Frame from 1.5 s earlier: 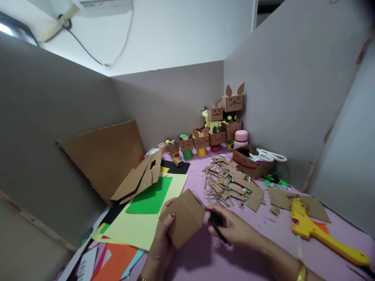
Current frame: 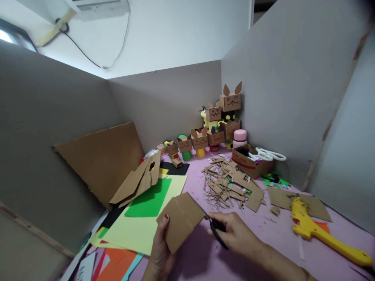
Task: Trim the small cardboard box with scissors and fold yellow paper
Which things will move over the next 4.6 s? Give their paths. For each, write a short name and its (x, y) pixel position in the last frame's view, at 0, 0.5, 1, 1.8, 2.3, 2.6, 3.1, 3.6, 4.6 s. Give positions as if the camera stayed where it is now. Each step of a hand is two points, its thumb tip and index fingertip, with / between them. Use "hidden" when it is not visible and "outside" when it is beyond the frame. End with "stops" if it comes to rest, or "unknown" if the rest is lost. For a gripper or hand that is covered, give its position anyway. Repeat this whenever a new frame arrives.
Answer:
small cardboard box: (181, 222) (185, 224) (185, 223) (190, 227) (181, 221) (182, 221) (185, 223) (183, 220) (196, 221)
black-handled scissors: (212, 222) (213, 223) (214, 222) (216, 224) (214, 223) (214, 221) (215, 221) (215, 217) (218, 213)
left hand: (172, 215)/(171, 206) (175, 217)/(176, 212) (178, 217)/(176, 209) (178, 219)/(180, 212) (174, 214)/(174, 205) (176, 215)/(175, 206) (178, 216)/(178, 206) (177, 215)/(175, 206) (200, 234)/(182, 207)
right hand: (210, 233)/(208, 236) (210, 232)/(208, 233) (211, 231)/(211, 234) (210, 231)/(208, 235) (206, 234)/(203, 227) (209, 232)/(206, 229) (210, 231)/(208, 232) (208, 227)/(205, 222) (209, 213)/(207, 203)

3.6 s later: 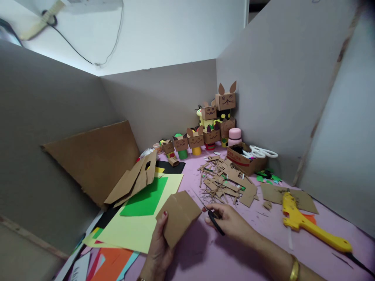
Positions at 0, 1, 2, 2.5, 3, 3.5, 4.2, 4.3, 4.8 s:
small cardboard box: (179, 217) (191, 218) (193, 215) (189, 218) (187, 225) (174, 223) (182, 223) (187, 221) (196, 210)
black-handled scissors: (210, 214) (213, 209) (219, 208) (216, 212) (213, 214) (212, 218) (215, 212) (214, 216) (221, 221)
left hand: (173, 212)/(171, 204) (195, 231)/(178, 204) unknown
right hand: (203, 223)/(201, 218) (204, 209)/(202, 201) (206, 208)/(209, 197) (205, 214)/(204, 206) (203, 217)/(202, 209) (202, 222)/(203, 207) (203, 221)/(206, 204) (202, 231)/(206, 202) (213, 225)/(212, 206)

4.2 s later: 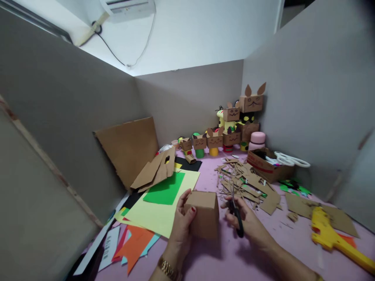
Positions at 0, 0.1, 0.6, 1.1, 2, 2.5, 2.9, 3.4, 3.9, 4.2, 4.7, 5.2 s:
small cardboard box: (203, 214) (208, 212) (217, 204) (218, 202) (212, 217) (207, 214) (204, 214) (204, 214) (202, 212) stops
black-handled scissors: (236, 210) (236, 213) (242, 219) (242, 223) (233, 219) (237, 210) (235, 212) (235, 212) (234, 214) (236, 223) (233, 224) (233, 224)
left hand: (193, 206)/(189, 191) (203, 213)/(194, 191) (218, 222)/(199, 187) (223, 224)/(207, 192) (209, 214)/(201, 192) (203, 209)/(198, 190) (200, 211)/(197, 190) (200, 210)/(196, 189) (198, 208)/(193, 189) (196, 206)/(190, 187) (193, 203)/(191, 188) (191, 203)/(192, 189)
right hand: (224, 216)/(225, 201) (223, 224)/(226, 199) (233, 222)/(234, 203) (236, 220)/(235, 212) (223, 237)/(218, 200) (228, 216)/(224, 199) (235, 224)/(228, 210) (235, 225)/(232, 220) (231, 228)/(225, 213) (234, 243)/(228, 227) (233, 238)/(226, 223) (235, 237)/(227, 225)

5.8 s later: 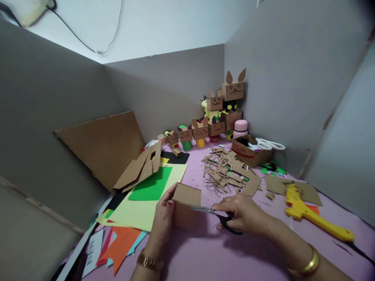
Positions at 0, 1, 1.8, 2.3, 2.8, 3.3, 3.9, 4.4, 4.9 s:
small cardboard box: (186, 205) (190, 207) (190, 207) (191, 206) (191, 206) (193, 206) (189, 203) (185, 196) (199, 198)
black-handled scissors: (216, 214) (214, 214) (213, 213) (213, 212) (212, 212) (214, 213) (214, 206) (212, 208) (219, 195)
left hand: (171, 198)/(177, 184) (175, 200)/(179, 184) (176, 200)/(182, 184) (179, 203)/(182, 184) (187, 207)/(182, 184) (193, 210)/(185, 184) (192, 208)/(178, 183) (191, 206)/(186, 191) (189, 205)/(186, 190)
right hand: (217, 228)/(211, 215) (217, 225)/(210, 214) (216, 226)/(212, 216) (215, 225)/(210, 214) (214, 225)/(212, 219) (217, 224)/(213, 216) (213, 218)/(208, 204) (200, 220)/(205, 198) (210, 201)/(212, 187)

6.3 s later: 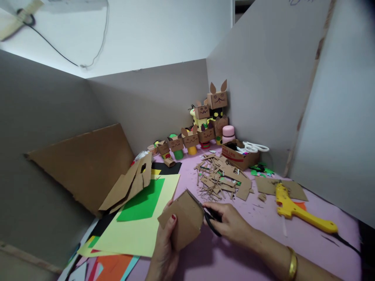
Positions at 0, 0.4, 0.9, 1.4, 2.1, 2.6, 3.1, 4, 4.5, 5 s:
small cardboard box: (182, 219) (182, 219) (181, 219) (183, 219) (171, 214) (174, 215) (171, 216) (176, 217) stops
left hand: (176, 214)/(173, 207) (178, 214)/(173, 206) (177, 214)/(172, 206) (178, 215)/(173, 207) (166, 213)/(163, 206) (168, 212)/(165, 206) (165, 211)/(164, 205) (171, 211)/(170, 206) stops
right hand: (206, 223)/(201, 220) (211, 222)/(203, 221) (209, 223)/(200, 213) (211, 220)/(203, 220) (206, 228)/(201, 216) (207, 227)/(204, 227) (204, 234)/(203, 223) (204, 230)/(204, 223) stops

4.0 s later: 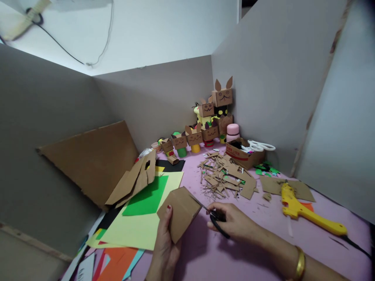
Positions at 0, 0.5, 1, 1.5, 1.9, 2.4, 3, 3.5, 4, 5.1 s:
small cardboard box: (180, 213) (180, 213) (180, 213) (180, 213) (180, 213) (181, 213) (182, 213) (186, 214) stops
black-handled scissors: (211, 214) (212, 213) (211, 213) (211, 213) (212, 214) (211, 212) (211, 212) (212, 211) (213, 211) (220, 204)
left hand: (175, 207)/(174, 202) (174, 208)/(173, 202) (174, 208)/(174, 202) (174, 208)/(174, 202) (174, 208)/(174, 204) (176, 208)/(173, 200) (176, 209)/(175, 203) (180, 209)/(179, 204) (183, 209)/(182, 204) (192, 222)/(176, 190)
right hand: (208, 227)/(207, 219) (209, 226)/(208, 220) (209, 227)/(210, 221) (210, 227)/(215, 228) (210, 226)/(218, 228) (210, 225)/(213, 225) (210, 224)/(212, 224) (210, 221)/(211, 222) (212, 220)/(213, 223) (225, 211)/(215, 203)

